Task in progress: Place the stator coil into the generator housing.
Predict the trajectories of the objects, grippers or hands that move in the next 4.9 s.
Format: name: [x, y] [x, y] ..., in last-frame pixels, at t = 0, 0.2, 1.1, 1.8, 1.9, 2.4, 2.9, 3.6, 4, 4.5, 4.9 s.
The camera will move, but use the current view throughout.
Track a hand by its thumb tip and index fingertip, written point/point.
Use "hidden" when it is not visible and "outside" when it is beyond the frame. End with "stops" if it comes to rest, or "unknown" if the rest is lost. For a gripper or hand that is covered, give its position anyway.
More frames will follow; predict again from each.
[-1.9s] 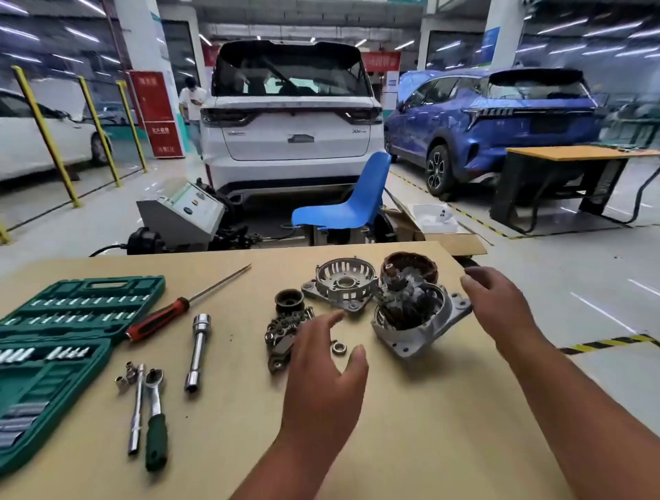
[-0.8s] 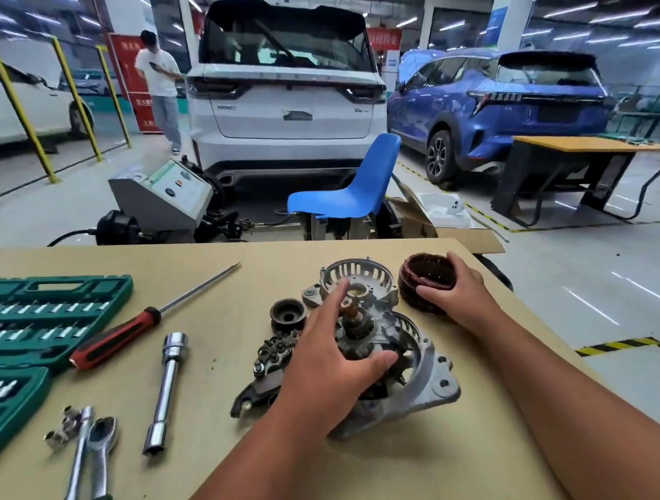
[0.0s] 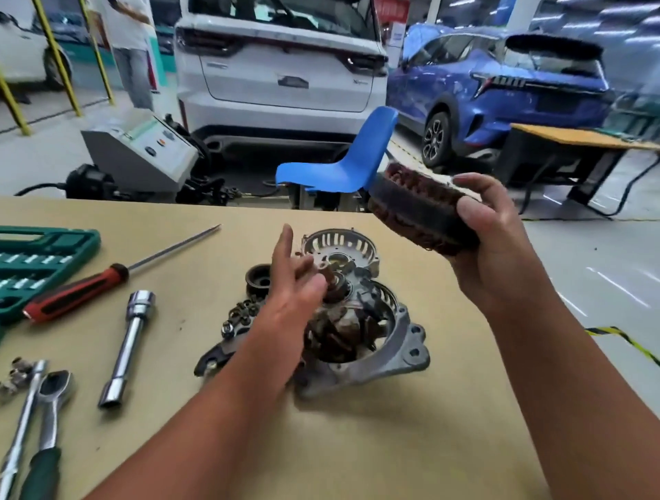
silver generator housing with rotor: [353, 332] [353, 332] [353, 332] [353, 332] [353, 332] [384, 349] [387, 339] [372, 332] [357, 339] [369, 351] [374, 340]
copper stator coil ring: [425, 209] [359, 248] [331, 297] [347, 315] [348, 316] [385, 321] [380, 305] [374, 303] [362, 304] [378, 312] [390, 321]
left hand: [327, 256]/[294, 213] [279, 234]/[278, 204] [340, 352]/[321, 228] [358, 374]/[335, 244] [359, 373]/[334, 243] [398, 362]/[360, 244] [386, 330]/[333, 252] [324, 275]/[315, 251] [350, 291]/[328, 255] [389, 335]/[346, 255] [411, 349]/[368, 254]
right hand: [454, 207]/[452, 182] [383, 254]/[399, 227] [341, 315]/[346, 215] [360, 341]/[353, 239] [361, 338]/[354, 244] [408, 259]/[381, 260] [416, 271]/[389, 262] [411, 249]/[388, 254] [398, 248]/[378, 252] [421, 246]/[394, 261] [372, 244]/[378, 269]

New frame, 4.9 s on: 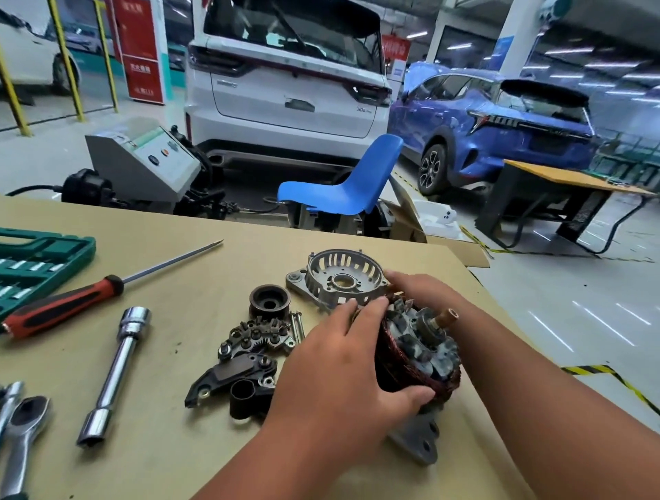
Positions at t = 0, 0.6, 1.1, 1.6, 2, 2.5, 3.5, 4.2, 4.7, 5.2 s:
silver generator housing with rotor: [415, 387] [416, 386] [411, 399] [404, 422] [400, 428] [393, 418] [420, 423] [412, 405] [402, 415] [394, 403]
copper stator coil ring: [415, 359] [415, 358] [409, 356] [388, 362] [379, 340] [380, 355] [405, 357] [408, 351] [398, 366] [403, 357]
slotted silver generator end cover: [343, 279] [400, 266] [508, 331] [410, 337] [424, 360] [423, 332] [451, 338] [487, 322] [438, 335] [440, 331]
left hand: [434, 390]/[388, 282] [433, 400]/[384, 292] [430, 388]/[363, 282] [365, 346]/[356, 278] [390, 345]/[387, 320] [382, 323]/[387, 280] [420, 384]/[387, 282] [404, 374]/[364, 276] [357, 378]/[370, 277] [349, 364]/[354, 281]
right hand: [382, 270]/[385, 296] [434, 256]/[436, 262] [445, 280]/[504, 243] [380, 325]/[409, 295] [402, 417]/[422, 315] [392, 360]/[406, 286] [481, 334]/[487, 352] [488, 349]/[491, 349] [476, 345]/[454, 333] [481, 358]/[457, 341]

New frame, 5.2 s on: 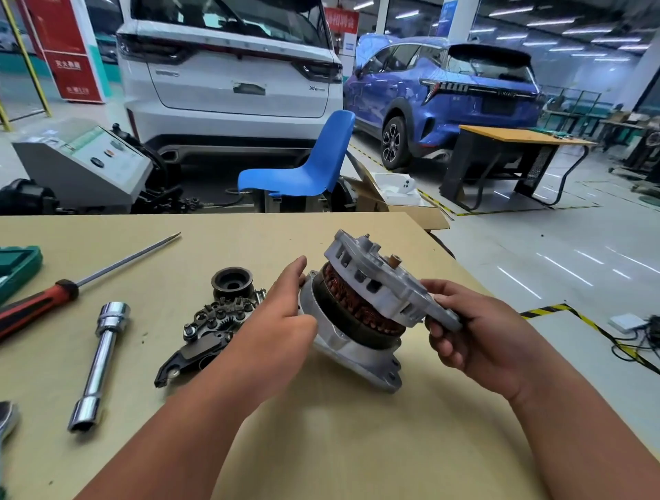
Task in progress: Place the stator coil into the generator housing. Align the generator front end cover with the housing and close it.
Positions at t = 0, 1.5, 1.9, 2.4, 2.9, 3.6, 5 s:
silver generator housing with rotor: [349, 348] [344, 389] [343, 396] [341, 395] [326, 398] [339, 356] hidden
slotted silver generator end cover: [385, 280] [343, 325] [336, 328] [335, 326] [335, 330] [348, 332] [345, 303]
left hand: [305, 322]/[306, 249] [296, 255]/[307, 237] [280, 283]/[305, 265] [278, 264]/[304, 260] [263, 249]/[294, 265] [295, 268]/[318, 261] [311, 281]/[316, 255]
right hand: [430, 302]/[409, 291] [394, 300]/[376, 268] [393, 317]/[379, 268] [384, 305]/[378, 268] [397, 324]/[385, 284] [390, 311]/[399, 312] [296, 243]/[293, 251]

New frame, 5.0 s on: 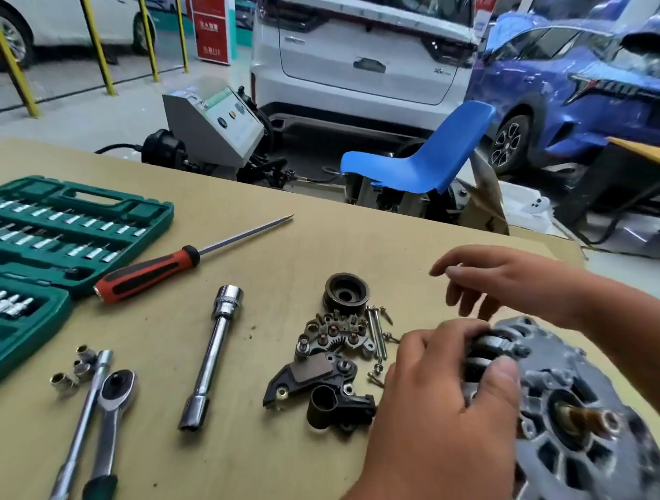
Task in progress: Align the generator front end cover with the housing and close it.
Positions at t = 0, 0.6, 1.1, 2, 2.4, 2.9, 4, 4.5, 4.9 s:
silver generator housing with rotor: hidden [491, 445] [492, 459] [549, 441] [649, 434] [602, 349] [572, 337] stops
copper stator coil ring: hidden hidden hidden [513, 361] outside [602, 346] [560, 331] stops
slotted silver generator end cover: [562, 418] [512, 420] [528, 425] [585, 468] outside [525, 346] [488, 310] stops
black rectifier and brush holder assembly: [325, 371] [325, 371] [325, 371] [325, 371] [325, 371] [325, 371] [325, 390] [332, 392] [328, 397]
left hand: [515, 369]/[498, 313] [496, 327]/[488, 322] [536, 354]/[504, 346] [587, 416]/[542, 323] [631, 472]/[584, 347] [533, 381]/[514, 349] [326, 356]/[329, 305] [319, 347]/[319, 309] [292, 338]/[314, 295]
right hand: [441, 271]/[430, 278] [529, 350]/[502, 343] [572, 364]/[526, 353] [637, 450]/[582, 367] outside [507, 369]/[649, 324] [381, 322]/[379, 304] [366, 303]/[373, 322] [347, 334]/[345, 330]

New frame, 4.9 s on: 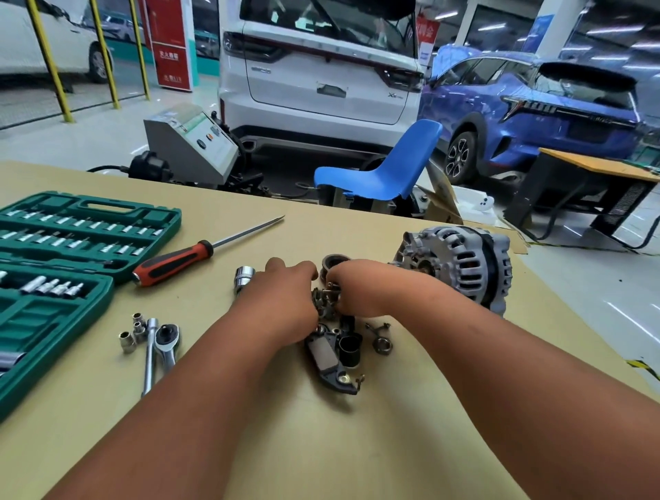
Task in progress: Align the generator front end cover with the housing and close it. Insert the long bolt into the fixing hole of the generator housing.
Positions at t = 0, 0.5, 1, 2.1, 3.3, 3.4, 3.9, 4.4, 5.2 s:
black rectifier and brush holder assembly: [333, 345] [339, 366] hidden [314, 308] stops
long steel bolts: hidden hidden [418, 295] [476, 289] [521, 280] [508, 282] [500, 256] [483, 242] [494, 245]
long steel bolts: hidden hidden hidden [445, 286] [363, 249] [361, 248] [376, 250] [382, 252] [382, 253]
left hand: [300, 302]/[313, 271] [366, 315]/[366, 327] [370, 302]/[346, 318] [444, 293]/[469, 303] [366, 243]/[397, 260] [367, 244]/[400, 260] [384, 244]/[406, 234] [391, 251]/[409, 234] [393, 252]/[408, 235]
right hand: [342, 299]/[340, 297] [352, 302]/[355, 305] [411, 296]/[420, 311] [458, 311]/[462, 289] [523, 253]/[505, 274] [502, 261]/[493, 275] [492, 254]/[489, 252] [482, 235]/[470, 242] [500, 239]/[491, 248]

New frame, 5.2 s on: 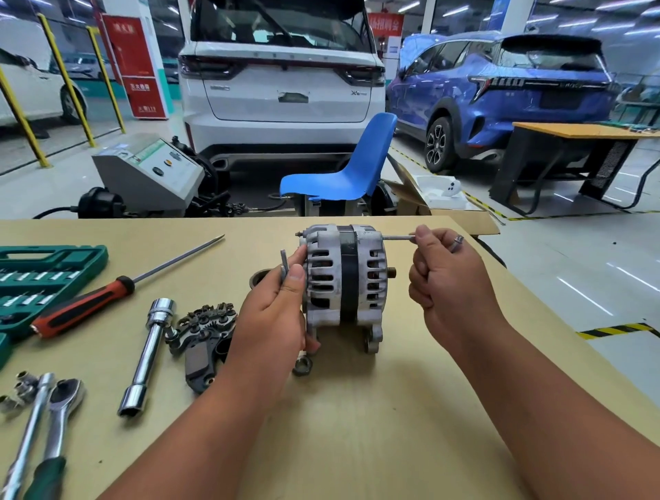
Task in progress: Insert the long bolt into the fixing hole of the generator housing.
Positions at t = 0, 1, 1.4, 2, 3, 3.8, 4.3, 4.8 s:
long steel bolts: [415, 238] [452, 234] [364, 287] [454, 259] [435, 268] [435, 267] [447, 261] [445, 263]
long steel bolts: [285, 266] [288, 267] [290, 266] [284, 268] [317, 234] [298, 286] [292, 310] [312, 314]
left hand: [295, 264]/[313, 242] [295, 267]/[320, 248] [306, 258]/[346, 263] [288, 262]/[309, 272] [319, 234]/[322, 241] [304, 286]/[313, 253] [298, 309]/[284, 334] [319, 315]/[313, 338]
right hand: [420, 230]/[413, 241] [461, 229]/[461, 246] [345, 287]/[337, 277] [425, 235]/[402, 235] [413, 250]/[391, 240] [414, 247]/[393, 234] [424, 249]/[405, 238] [422, 249]/[403, 242]

